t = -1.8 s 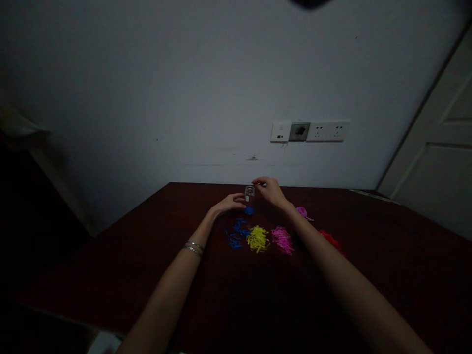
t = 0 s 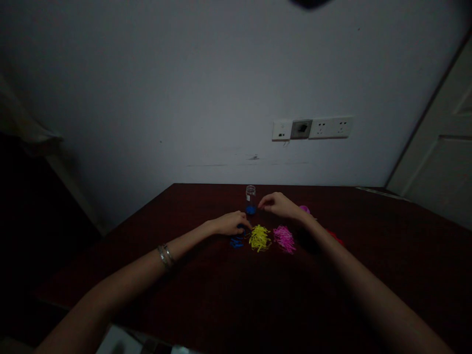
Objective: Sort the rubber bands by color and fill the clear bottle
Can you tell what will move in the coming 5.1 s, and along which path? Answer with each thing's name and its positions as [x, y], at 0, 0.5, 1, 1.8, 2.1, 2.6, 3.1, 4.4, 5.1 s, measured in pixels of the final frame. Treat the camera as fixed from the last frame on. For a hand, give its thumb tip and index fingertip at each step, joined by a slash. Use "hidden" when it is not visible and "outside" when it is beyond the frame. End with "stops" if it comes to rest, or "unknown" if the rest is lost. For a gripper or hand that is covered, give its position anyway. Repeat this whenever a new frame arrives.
pinch of blue rubber bands: hidden hidden hidden hidden hidden hidden [232, 228] [245, 181] [249, 184]
left hand: [242, 231]/[252, 231] [245, 233]/[247, 234] [240, 228]/[245, 226] [246, 223]/[248, 225] [243, 225]/[250, 224] [235, 243]/[243, 235] [230, 234]/[236, 234] [241, 180]/[244, 179] [246, 185]/[251, 186]
right hand: [266, 209]/[258, 210] [262, 244]/[247, 243] [263, 227]/[254, 229] [264, 222]/[257, 225] [267, 216]/[262, 219] [271, 209]/[265, 212] [281, 196]/[274, 198] stops

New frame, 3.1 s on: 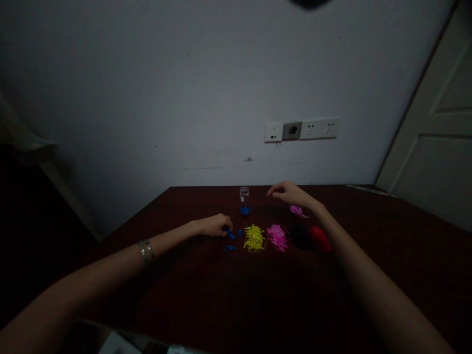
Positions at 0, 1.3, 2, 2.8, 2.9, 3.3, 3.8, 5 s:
pinch of blue rubber bands: [227, 229] [239, 183] [243, 186] hidden hidden hidden hidden hidden
pinch of blue rubber bands: hidden hidden hidden hidden hidden [221, 227] [222, 226] [244, 187]
left hand: [225, 235]/[231, 235] [235, 182]/[238, 181] [240, 186]/[245, 187] [223, 192]/[224, 191] [218, 196]/[219, 196] [210, 198]/[213, 201] [202, 197]/[207, 198] [209, 200]/[213, 202]
right hand: [274, 196]/[267, 198] [274, 196]/[268, 197] [273, 197]/[266, 199] [251, 218]/[242, 219] [244, 224]/[233, 226] [226, 236]/[218, 226] [227, 229]/[222, 228] [248, 186]/[244, 187]

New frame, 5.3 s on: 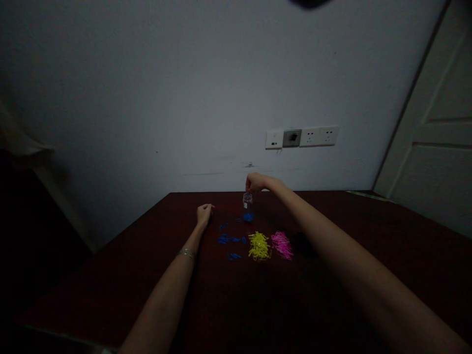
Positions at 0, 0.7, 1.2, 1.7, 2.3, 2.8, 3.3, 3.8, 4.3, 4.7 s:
pinch of blue rubber bands: hidden hidden hidden hidden hidden [226, 227] [225, 227] [233, 182] [245, 191] hidden
left hand: [211, 206]/[214, 208] [211, 207]/[215, 208] [222, 212]/[223, 213] [235, 222]/[238, 220] [223, 223]/[226, 224] [220, 231]/[230, 227] [220, 226]/[224, 228] [229, 185]/[235, 180] [241, 192]/[251, 189] [242, 187]/[247, 183]
right hand: [251, 194]/[248, 193] [247, 192]/[244, 192] [247, 210]/[243, 212] [249, 234]/[243, 237] [237, 242]/[230, 238] [232, 253]/[228, 244] [237, 247]/[230, 248] stops

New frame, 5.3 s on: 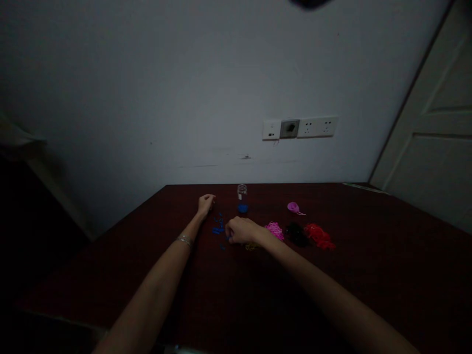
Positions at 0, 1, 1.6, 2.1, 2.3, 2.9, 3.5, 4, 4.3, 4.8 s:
pinch of blue rubber bands: [229, 239] [239, 177] [241, 183] hidden hidden hidden hidden hidden hidden hidden
pinch of blue rubber bands: hidden hidden hidden hidden hidden [219, 227] [218, 211] [216, 175] [231, 172] [240, 182]
left hand: [213, 197]/[215, 198] [215, 198]/[217, 199] [215, 199]/[217, 200] [223, 208]/[226, 206] [219, 224]/[227, 218] [215, 230]/[220, 230] [214, 212]/[219, 212] [217, 173]/[220, 173] [231, 169]/[233, 168] [240, 181]/[243, 180]
right hand: [231, 242]/[229, 239] [240, 178]/[238, 176] [242, 184]/[239, 181] [247, 195]/[242, 194] [250, 199]/[245, 198] [256, 197]/[251, 197] [257, 197]/[252, 198] stops

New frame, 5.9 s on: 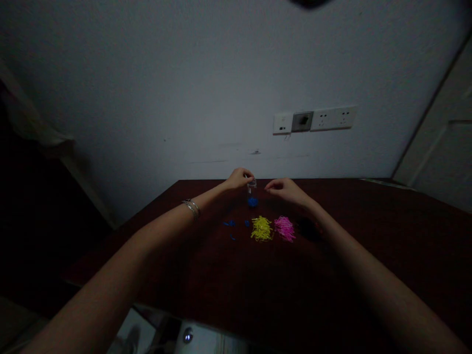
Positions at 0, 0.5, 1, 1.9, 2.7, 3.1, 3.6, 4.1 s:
pinch of blue rubber bands: hidden hidden hidden hidden [231, 222] [246, 184] [250, 177] [253, 179]
left hand: [251, 179]/[254, 181] [246, 176]/[248, 176] [222, 198]/[224, 198] [224, 203]/[227, 201] [223, 203]/[227, 201] [223, 202]/[227, 202] [223, 202]/[226, 201] [227, 202]/[229, 201]
right hand: [270, 192]/[265, 192] [268, 194]/[264, 194] [256, 209]/[249, 208] [229, 225]/[230, 219] [235, 224]/[232, 224] [248, 185]/[245, 185] [254, 177]/[249, 177] [257, 179]/[251, 179]

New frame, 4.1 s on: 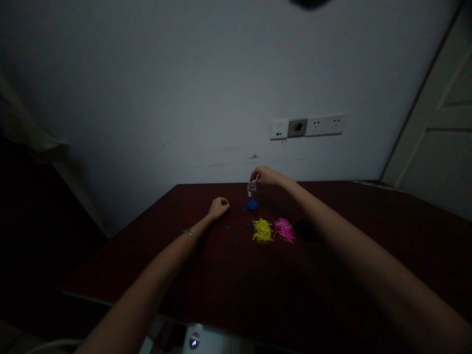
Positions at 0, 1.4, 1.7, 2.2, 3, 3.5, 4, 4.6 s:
pinch of blue rubber bands: [249, 226] [249, 226] [244, 224] [245, 226] [234, 236] [234, 238] [233, 239] hidden
blue rubber band: [227, 227] [227, 227] [227, 227] [227, 227] [225, 227] [226, 226] [228, 225] [242, 177]
left hand: [227, 205]/[229, 204] [230, 209]/[231, 210] [231, 214]/[233, 214] [228, 216]/[230, 218] [227, 228]/[230, 227] [223, 230]/[229, 227] [225, 227]/[227, 229] [239, 178]/[240, 180]
right hand: [256, 183]/[251, 182] [256, 220]/[248, 221] [250, 225]/[243, 227] [252, 229]/[246, 228] [239, 236]/[230, 235] [237, 243]/[232, 240] [238, 238]/[233, 244] [239, 238]/[233, 244]

